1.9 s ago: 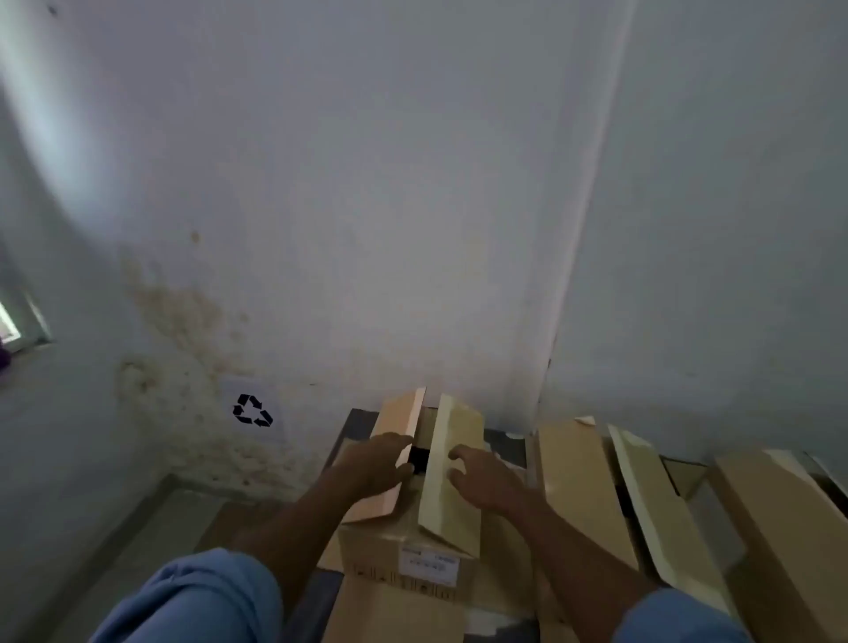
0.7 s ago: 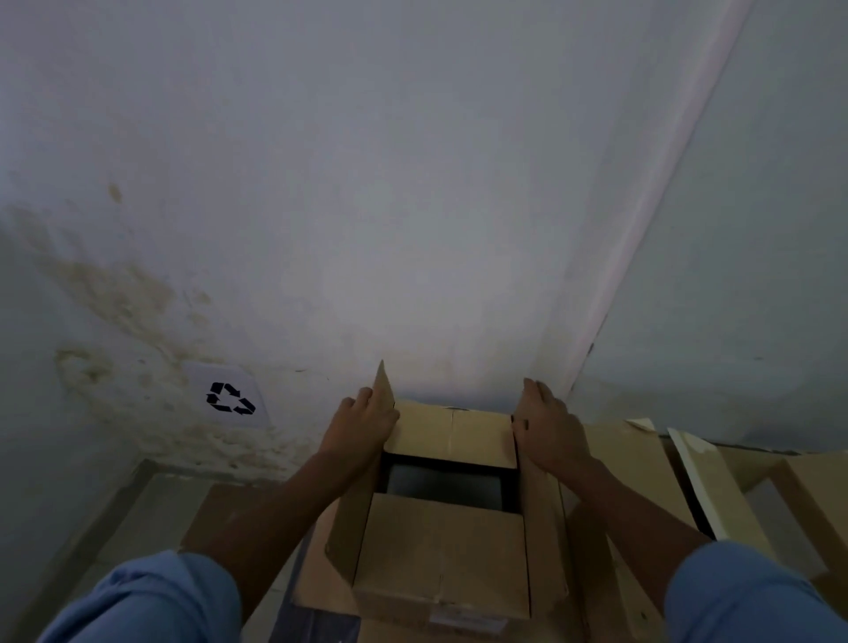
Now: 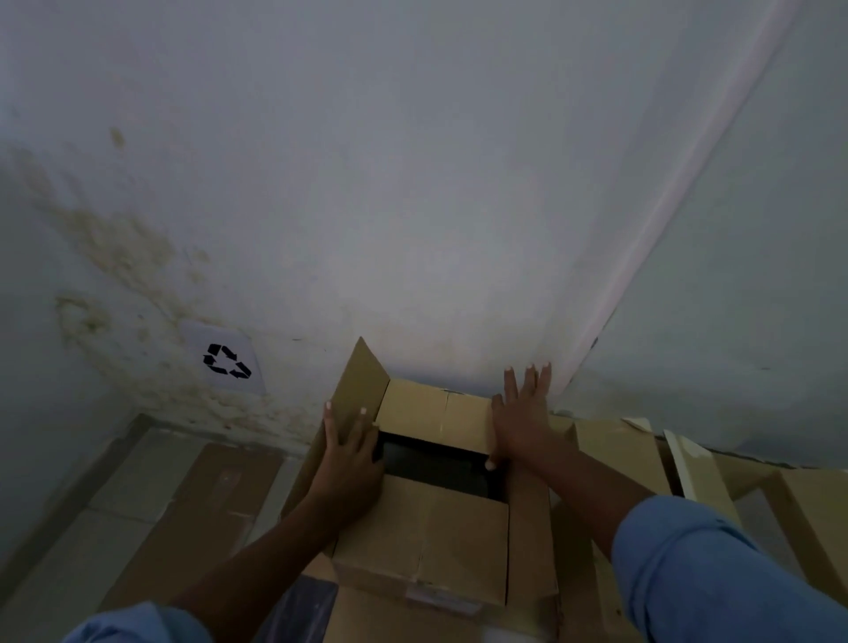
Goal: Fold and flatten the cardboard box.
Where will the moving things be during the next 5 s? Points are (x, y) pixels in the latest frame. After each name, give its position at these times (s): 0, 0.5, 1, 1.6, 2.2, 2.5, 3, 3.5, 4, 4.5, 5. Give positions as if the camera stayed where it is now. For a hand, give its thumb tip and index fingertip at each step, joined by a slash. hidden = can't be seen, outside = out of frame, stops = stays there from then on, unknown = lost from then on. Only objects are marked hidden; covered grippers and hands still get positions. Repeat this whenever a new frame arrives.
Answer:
brown cardboard box with white label: (431, 504) (430, 499) (441, 498) (433, 510) (419, 492) (418, 490) (413, 461) (379, 485) (348, 505) (387, 504) (389, 495)
left hand: (363, 488)/(355, 480) (376, 463)/(355, 475) (364, 495)/(355, 426) (376, 428)/(370, 389) (425, 411)/(399, 373) (416, 403)/(410, 367) (373, 377)/(385, 345) (291, 425)/(302, 395) (273, 497)/(275, 466) (334, 488)/(330, 442) (358, 517)/(353, 480)
right hand: (481, 462)/(501, 384) (489, 427)/(499, 386) (498, 377)/(502, 386) (455, 393)/(447, 376) (434, 405)/(402, 410) (437, 401)/(407, 395) (418, 393)/(418, 367) (340, 468)/(362, 434) (374, 550)/(396, 504) (430, 521)/(436, 510) (395, 489)/(418, 464)

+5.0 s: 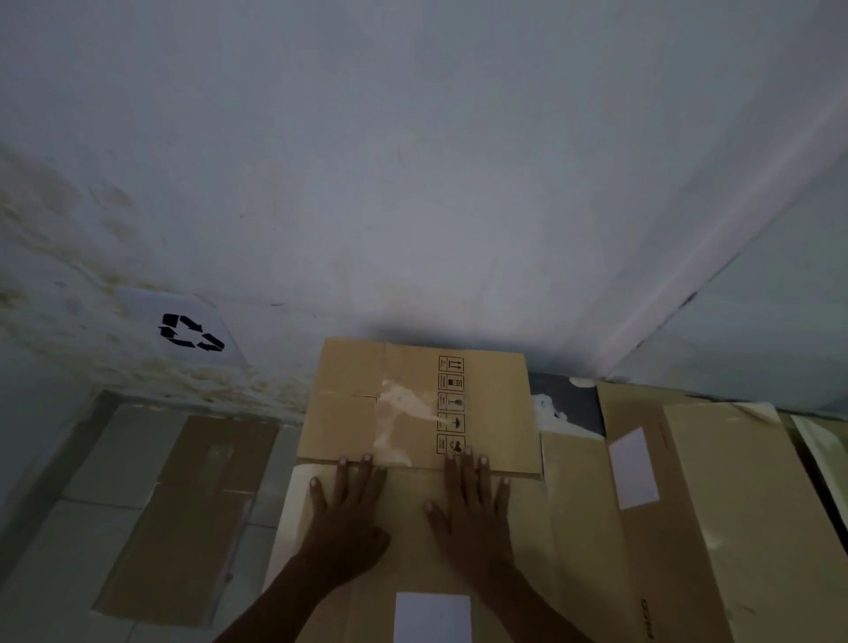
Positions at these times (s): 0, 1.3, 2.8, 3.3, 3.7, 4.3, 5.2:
brown cardboard box with white label: (417, 501) (409, 489) (393, 608) (372, 639) outside outside outside
left hand: (384, 543)/(370, 488) (412, 540)/(390, 462) outside outside outside outside outside
right hand: (429, 504)/(452, 464) (426, 438)/(451, 404) outside outside outside outside outside

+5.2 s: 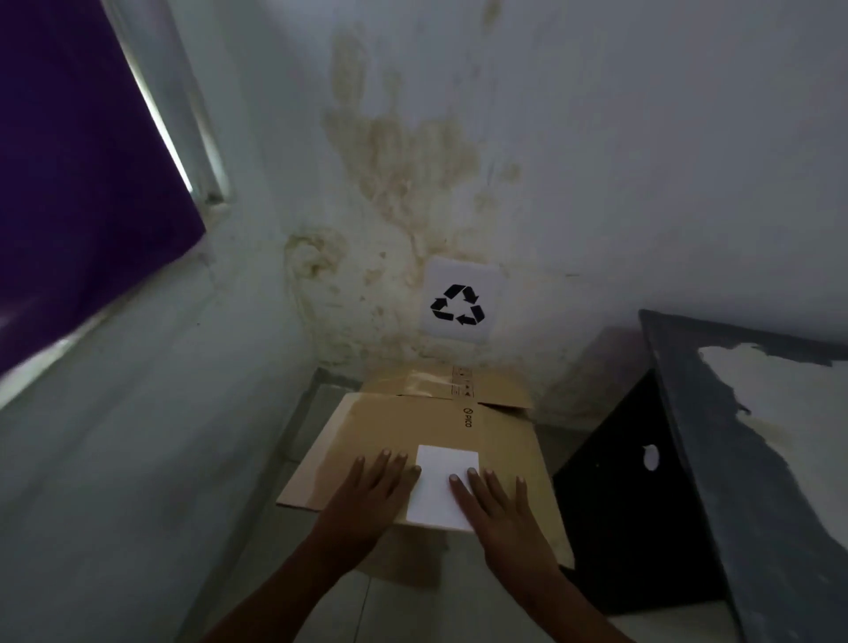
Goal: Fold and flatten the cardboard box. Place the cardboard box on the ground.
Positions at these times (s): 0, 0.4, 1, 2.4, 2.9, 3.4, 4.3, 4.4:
brown cardboard box with white label: (431, 448) (402, 482) (398, 493) (401, 485) (399, 481) (401, 484) (424, 459) (424, 459)
left hand: (385, 505)/(403, 471) (347, 556)/(378, 511) (370, 546)/(381, 509) (390, 564)/(383, 507) (393, 543)/(392, 485) (388, 545)/(395, 487) (392, 511)/(393, 486) (408, 495)/(413, 472)
right hand: (494, 572)/(458, 482) (437, 576)/(416, 517) (404, 561)/(399, 531) (400, 487)/(420, 462) (395, 479)/(417, 451) (397, 480)/(410, 457) (449, 523)/(452, 497) (470, 513)/(472, 483)

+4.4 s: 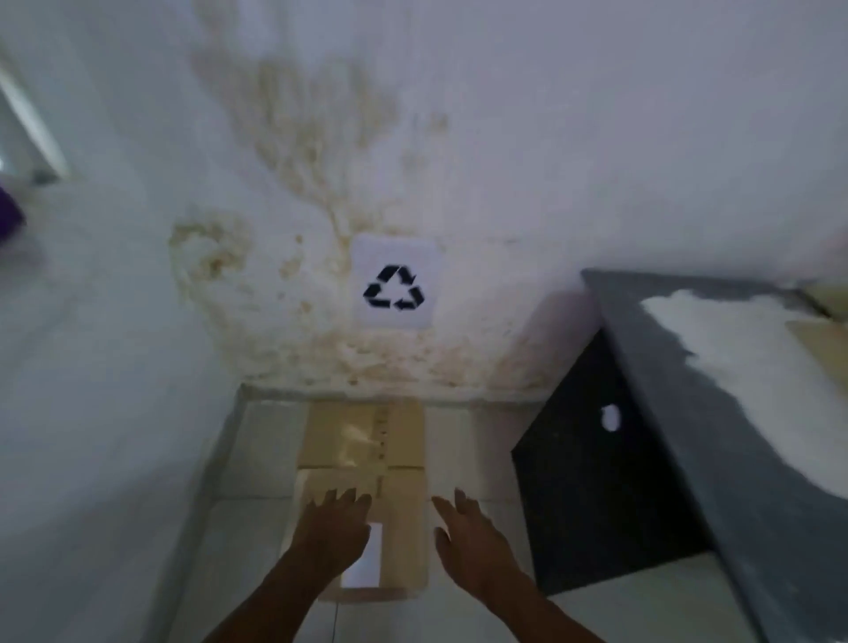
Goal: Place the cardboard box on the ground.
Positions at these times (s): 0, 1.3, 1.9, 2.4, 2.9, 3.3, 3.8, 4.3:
brown cardboard box with white label: (827, 338) (827, 338) outside (821, 395) (821, 397) (824, 399) (830, 396) (833, 388)
left hand: (364, 520)/(366, 490) outside outside outside outside outside outside outside
right hand: (439, 523)/(436, 488) outside outside outside outside outside outside outside

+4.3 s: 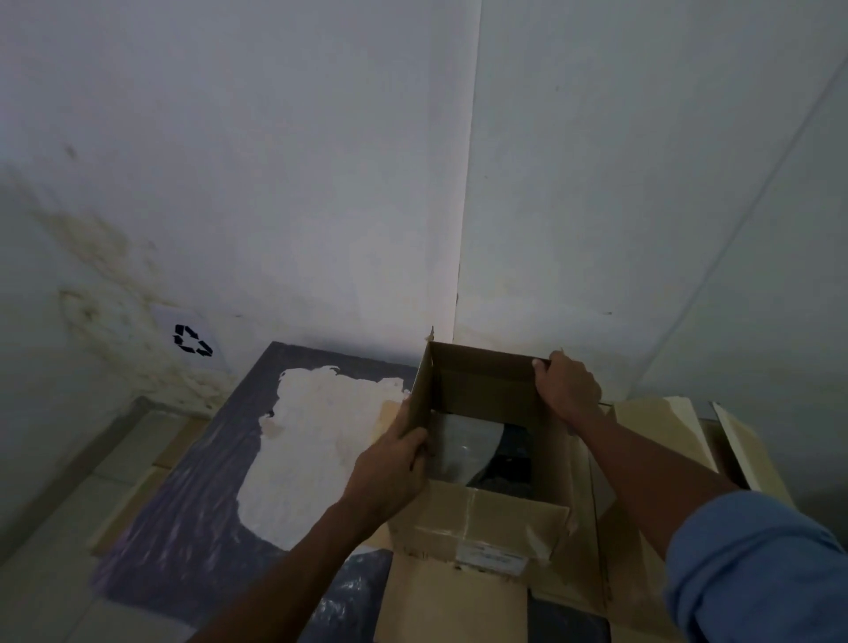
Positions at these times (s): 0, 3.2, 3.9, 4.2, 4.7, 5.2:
brown cardboard box with white label: (484, 471) (419, 468) (354, 345) (321, 431) (324, 454) (307, 452)
left hand: (424, 447)/(427, 454) (387, 401)/(406, 379) (273, 332)/(295, 327) (244, 445)/(283, 436) (251, 534)/(286, 482) (294, 485)/(276, 454)
right hand: (538, 359)/(552, 364) (420, 438)/(405, 389) (341, 369)/(305, 324) (308, 477)/(267, 444) (309, 540)/(334, 515) (273, 540)/(289, 518)

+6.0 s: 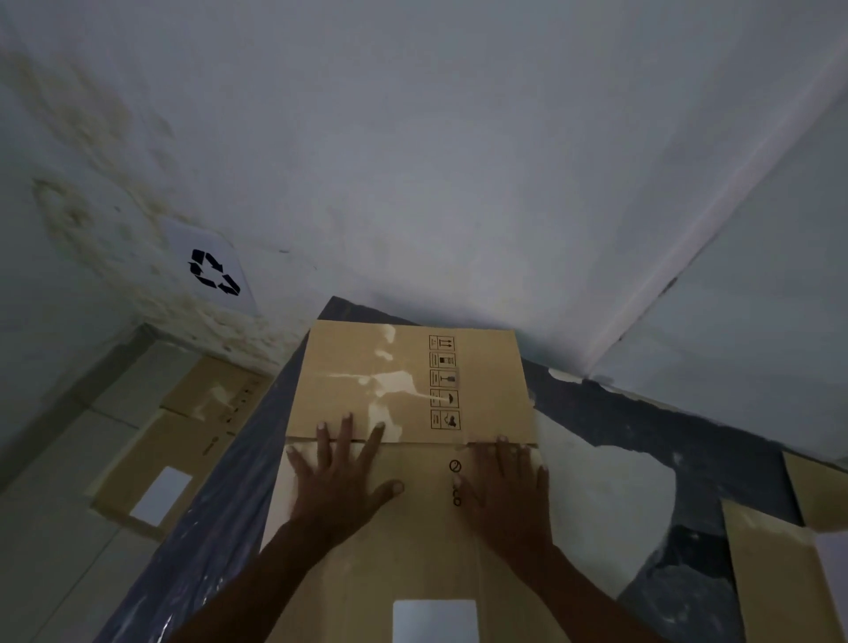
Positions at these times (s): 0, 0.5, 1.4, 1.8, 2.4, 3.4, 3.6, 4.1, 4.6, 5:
brown cardboard box with white label: (413, 484) (410, 465) (409, 464) (410, 480) (409, 514) (403, 641) (396, 636) (93, 592) outside outside
left hand: (401, 479)/(375, 423) (401, 481)/(380, 438) (401, 444)/(391, 405) (441, 509)/(415, 454) outside/(412, 613) outside outside outside/(12, 597) outside outside
right hand: (459, 485)/(482, 460) (443, 397)/(458, 391) (450, 409)/(465, 374) (452, 414)/(464, 386) (470, 529)/(483, 479) outside outside outside outside outside

